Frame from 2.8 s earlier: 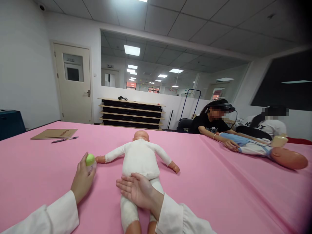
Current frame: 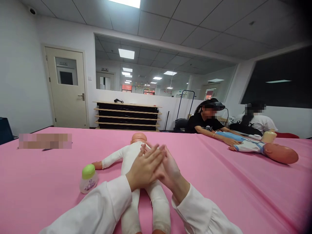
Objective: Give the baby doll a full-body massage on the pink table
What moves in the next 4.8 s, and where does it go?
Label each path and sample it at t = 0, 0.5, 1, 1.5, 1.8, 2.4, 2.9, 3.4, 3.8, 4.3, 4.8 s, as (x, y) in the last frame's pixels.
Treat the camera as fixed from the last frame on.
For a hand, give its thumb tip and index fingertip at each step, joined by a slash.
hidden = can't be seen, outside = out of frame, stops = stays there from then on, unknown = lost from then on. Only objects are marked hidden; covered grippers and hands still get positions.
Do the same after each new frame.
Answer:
left hand: (166, 175)/(167, 151) (137, 159)/(142, 154) (135, 158)/(138, 152) (134, 159)/(135, 147) (135, 158)/(139, 152) (124, 152)/(124, 147) (129, 155)/(131, 149) (117, 157)/(117, 145) (127, 157)/(134, 148) (118, 159)/(121, 150) (126, 155)/(128, 145)
right hand: (165, 146)/(144, 147) (149, 163)/(145, 156) (150, 163)/(147, 156) (144, 155)/(141, 147) (148, 157)/(145, 151) (156, 157)/(158, 151) (152, 157)/(150, 152) (160, 155)/(161, 148) (150, 162)/(146, 153) (161, 160)/(160, 151) (154, 156)/(152, 146)

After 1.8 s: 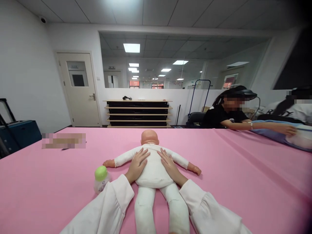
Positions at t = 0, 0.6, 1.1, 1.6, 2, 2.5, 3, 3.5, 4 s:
left hand: (147, 160)/(150, 153) (135, 153)/(134, 147) (140, 156)/(142, 150) (128, 158)/(127, 146) (139, 159)/(145, 149) (130, 160)/(132, 151) (137, 156)/(139, 145) (138, 157)/(140, 148) (131, 157)/(128, 151)
right hand: (161, 159)/(157, 152) (170, 158)/(171, 151) (165, 158)/(162, 152) (174, 156)/(175, 148) (163, 164)/(159, 154) (176, 162)/(174, 151) (167, 157)/(164, 146) (166, 155)/(165, 153) (172, 157)/(176, 155)

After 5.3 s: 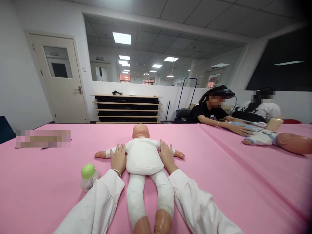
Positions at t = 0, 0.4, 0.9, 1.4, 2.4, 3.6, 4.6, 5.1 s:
left hand: (125, 152)/(125, 144) (133, 154)/(137, 144) (124, 152)/(124, 143) (133, 155)/(136, 145) (131, 156)/(134, 147) (131, 168)/(130, 151) (130, 170)/(138, 159) (134, 171)/(142, 163)
right hand: (160, 149)/(160, 140) (153, 151)/(149, 144) (157, 149)/(157, 141) (150, 152)/(146, 147) (149, 189)/(141, 174) (156, 170)/(156, 156) (153, 173)/(148, 162) (152, 172)/(145, 163)

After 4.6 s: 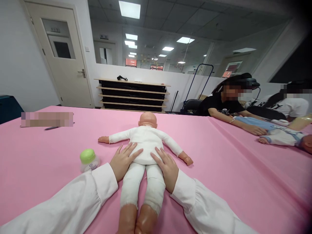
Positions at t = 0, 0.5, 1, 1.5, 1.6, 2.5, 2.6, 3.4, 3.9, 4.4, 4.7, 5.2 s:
left hand: (132, 159)/(141, 149) (136, 161)/(146, 154) (133, 158)/(136, 143) (130, 161)/(142, 149) (130, 160)/(142, 149) (127, 170)/(140, 165) (125, 172)/(138, 168) (134, 183)/(138, 166) (137, 201)/(143, 206) (132, 177)/(138, 176) (132, 176)/(137, 165) (137, 206)/(144, 209)

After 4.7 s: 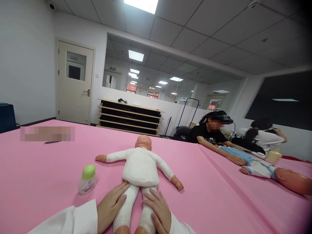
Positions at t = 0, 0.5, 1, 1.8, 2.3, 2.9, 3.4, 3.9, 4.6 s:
left hand: (126, 196)/(131, 185) (131, 222)/(136, 230) (126, 200)/(132, 188) (123, 199)/(123, 210) (128, 207)/(136, 200) (128, 208)/(135, 205) (128, 208)/(136, 197) (124, 208)/(128, 206) (128, 211)/(136, 203)
right hand: (148, 217)/(143, 202) (152, 212)/(146, 198) (149, 218)/(146, 196) unknown

